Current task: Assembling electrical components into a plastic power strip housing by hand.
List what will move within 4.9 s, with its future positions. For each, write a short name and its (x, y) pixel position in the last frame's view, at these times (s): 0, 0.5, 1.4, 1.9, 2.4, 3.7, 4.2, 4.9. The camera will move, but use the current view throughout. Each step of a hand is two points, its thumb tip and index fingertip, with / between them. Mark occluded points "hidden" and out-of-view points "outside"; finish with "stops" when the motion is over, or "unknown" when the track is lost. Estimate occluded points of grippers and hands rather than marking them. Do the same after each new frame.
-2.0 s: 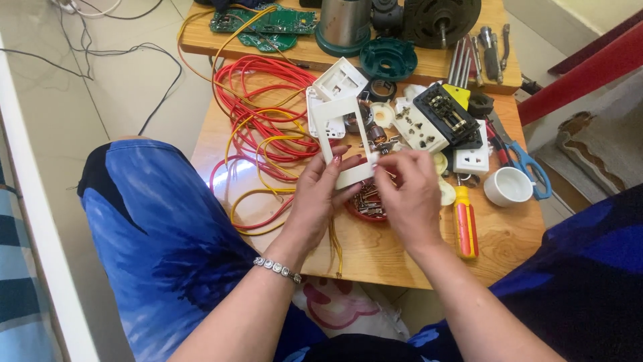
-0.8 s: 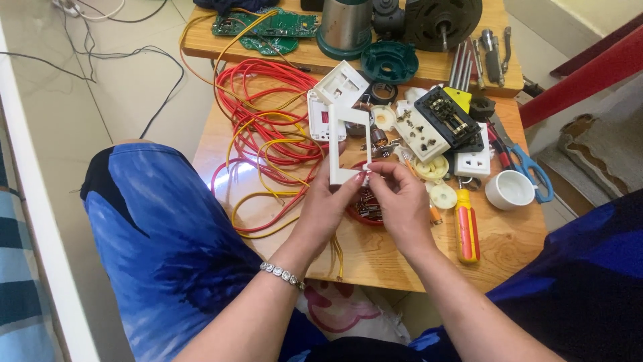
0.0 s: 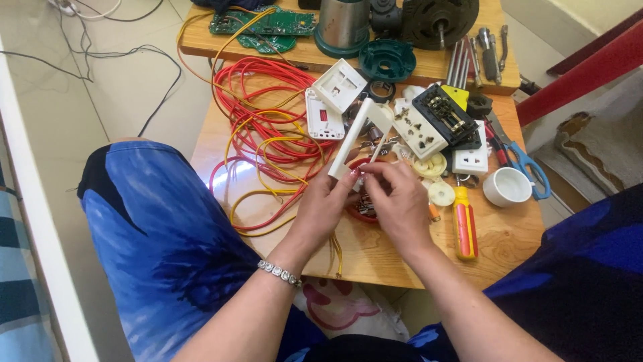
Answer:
white rectangular plastic faceplate frame: (361, 142) (387, 157) (393, 165) (382, 153) (381, 151) (384, 151) (376, 148) (380, 151)
left hand: (356, 169)/(356, 150) (376, 199)/(382, 178) (364, 198)/(376, 178) (367, 191)/(374, 153) (366, 191)/(372, 155) (368, 184)/(377, 154) (365, 182)/(369, 153) (369, 189)/(375, 162)
right hand: (369, 176)/(362, 170) (406, 164)/(410, 159) (410, 161)/(418, 156) (376, 181)/(384, 169) (374, 178)/(385, 172) (376, 184)/(367, 176) (374, 182)/(370, 170) (379, 174)/(372, 171)

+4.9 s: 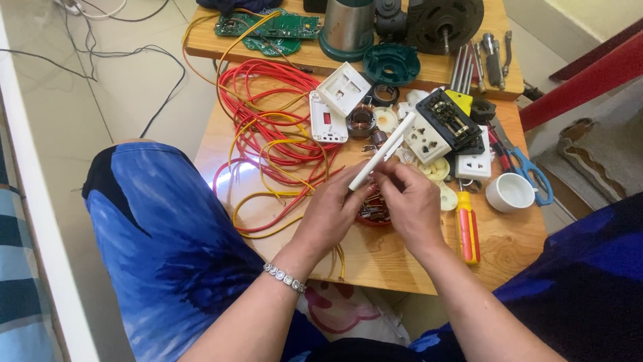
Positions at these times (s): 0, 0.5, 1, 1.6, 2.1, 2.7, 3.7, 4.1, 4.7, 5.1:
white rectangular plastic faceplate frame: (383, 152) (387, 158) (383, 153) (377, 145) (344, 139) (345, 142) (336, 138) (356, 151) (378, 160) (374, 166)
left hand: (372, 190)/(377, 163) (368, 189)/(378, 161) (369, 187)/(374, 158) (372, 185)/(371, 156) (336, 154)/(340, 145) (350, 168)/(348, 147) (337, 161)/(336, 145) (351, 166)/(351, 151) (366, 178)/(371, 165) (365, 183)/(370, 171)
right hand: (381, 175)/(374, 172) (378, 181)/(370, 176) (377, 178)/(368, 171) (375, 174)/(366, 168) (358, 186)/(353, 176) (358, 189)/(356, 179) (354, 190)/(350, 178) (384, 169)/(381, 158) (419, 151)/(424, 139) (420, 149)/(418, 143)

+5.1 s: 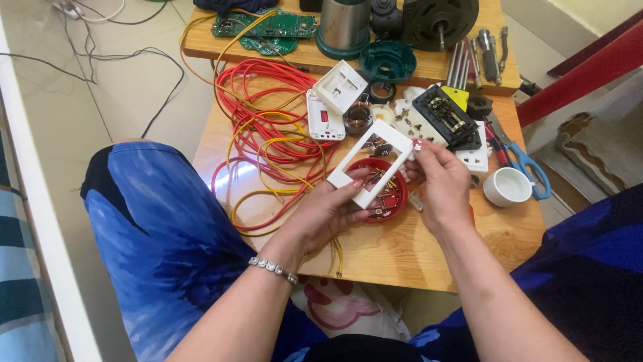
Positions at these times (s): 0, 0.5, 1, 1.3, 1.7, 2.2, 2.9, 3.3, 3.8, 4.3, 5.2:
white rectangular plastic faceplate frame: (371, 164) (355, 150) (373, 158) (354, 144) (354, 144) (346, 151) (336, 144) (338, 157) (331, 159) stops
left hand: (362, 181)/(368, 168) (347, 171)/(343, 166) (368, 186)/(348, 167) (353, 167)/(333, 152) (353, 167)/(343, 157) (360, 177)/(352, 166) (350, 172)/(348, 166) (347, 167)/(353, 167) (348, 164)/(356, 162) (343, 160)/(350, 164) (348, 163)/(355, 168)
right hand: (417, 146)/(415, 140) (369, 173)/(367, 167) (412, 147)/(413, 138) (371, 172)/(370, 165) (368, 175)/(365, 169) (377, 166)/(380, 160) (372, 169)/(373, 162) (376, 169)/(381, 163) (371, 172)/(377, 166) (365, 179)/(364, 170) (382, 168)/(382, 161)

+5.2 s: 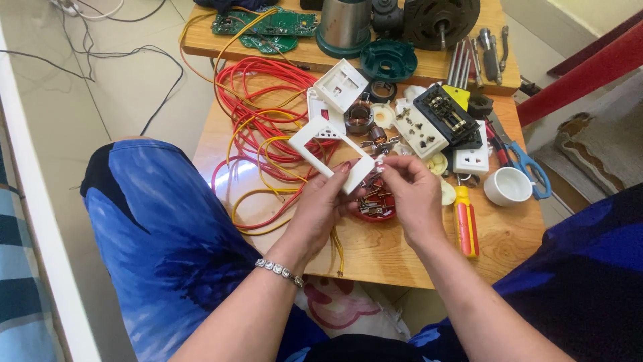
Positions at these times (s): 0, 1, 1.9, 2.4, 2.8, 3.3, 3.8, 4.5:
white rectangular plastic faceplate frame: (332, 155) (323, 151) (332, 158) (316, 153) (328, 156) (325, 156) (325, 154) (322, 151)
left hand: (349, 163)/(356, 168) (337, 159)/(346, 165) (347, 159)/(351, 172) (328, 158)/(331, 174) (342, 160)/(340, 178) (337, 161)/(337, 179) (336, 156)/(337, 174) (334, 155)/(337, 174)
right hand: (383, 168)/(383, 161) (347, 196)/(345, 187) (383, 168)/(381, 162) (340, 195)/(337, 185) (377, 172)/(374, 164) (366, 181)/(363, 176) (360, 184)/(358, 174) (338, 194)/(338, 185)

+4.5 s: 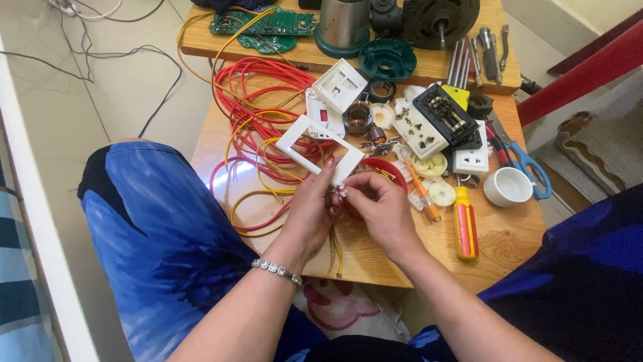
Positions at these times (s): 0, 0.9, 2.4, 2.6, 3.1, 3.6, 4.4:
white rectangular plastic faceplate frame: (320, 152) (353, 158) (362, 176) (361, 170) (338, 158) (325, 158) (323, 151)
left hand: (332, 155)/(335, 175) (339, 167)/(329, 151) (336, 173)/(341, 158) (322, 153)/(329, 152) (324, 150)/(317, 135) (265, 139)/(312, 137) (327, 157)/(333, 147)
right hand: (336, 194)/(336, 185) (379, 168)/(379, 154) (399, 156)/(397, 142) (406, 154)/(405, 142) (385, 165)/(387, 155) (371, 177)/(368, 169) (382, 167)/(384, 158)

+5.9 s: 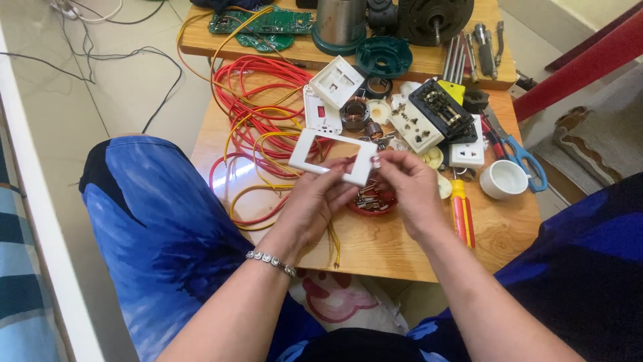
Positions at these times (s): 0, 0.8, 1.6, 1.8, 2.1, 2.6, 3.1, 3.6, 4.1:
white rectangular plastic faceplate frame: (333, 157) (333, 163) (327, 153) (334, 156) (323, 150) (327, 150) (333, 156) (346, 152) (352, 150)
left hand: (342, 167)/(342, 159) (340, 172)/(339, 165) (333, 163)/(337, 158) (339, 165)/(342, 162) (335, 162)/(342, 153) (317, 151)/(342, 149) (287, 147)/(328, 139) (311, 149)/(335, 136) (328, 161)/(333, 150)
right hand: (377, 162)/(379, 156) (380, 163)/(381, 156) (366, 168)/(369, 163) (380, 159)/(381, 155) (367, 170)/(368, 165) (359, 178)/(358, 172) (348, 182)/(345, 177) (355, 172)/(351, 164) (342, 183)/(340, 173)

